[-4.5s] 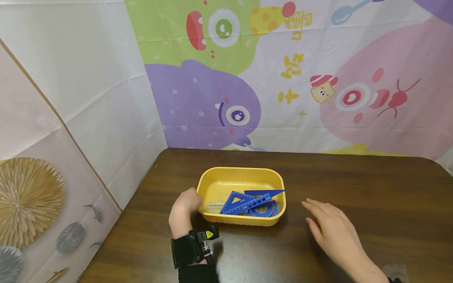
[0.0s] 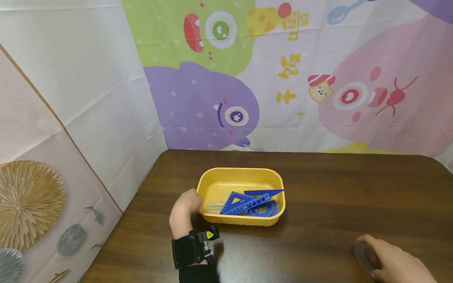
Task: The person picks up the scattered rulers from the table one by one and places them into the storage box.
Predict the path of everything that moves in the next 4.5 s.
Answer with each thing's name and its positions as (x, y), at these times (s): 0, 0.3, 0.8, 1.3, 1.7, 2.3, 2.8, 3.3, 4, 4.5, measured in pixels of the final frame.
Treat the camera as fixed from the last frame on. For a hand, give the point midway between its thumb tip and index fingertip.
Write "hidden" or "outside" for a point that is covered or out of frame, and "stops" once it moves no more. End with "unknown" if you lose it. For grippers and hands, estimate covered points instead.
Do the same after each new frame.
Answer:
clear plastic protractor: (367, 256) (358, 255) (348, 240) (322, 221) (306, 210) (289, 199) (271, 198) (254, 201) hidden hidden
right hand: (353, 253) (347, 250) (335, 239) (315, 220) (305, 210) (291, 199) (274, 196) (257, 197) (249, 198) (249, 202)

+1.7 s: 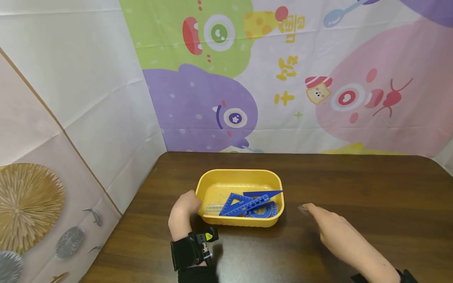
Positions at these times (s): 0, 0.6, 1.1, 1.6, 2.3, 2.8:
clear plastic protractor: (305, 211) (288, 199) (270, 198) (253, 202) hidden hidden
right hand: (304, 210) (289, 199) (273, 196) (256, 198) (248, 199) (248, 203)

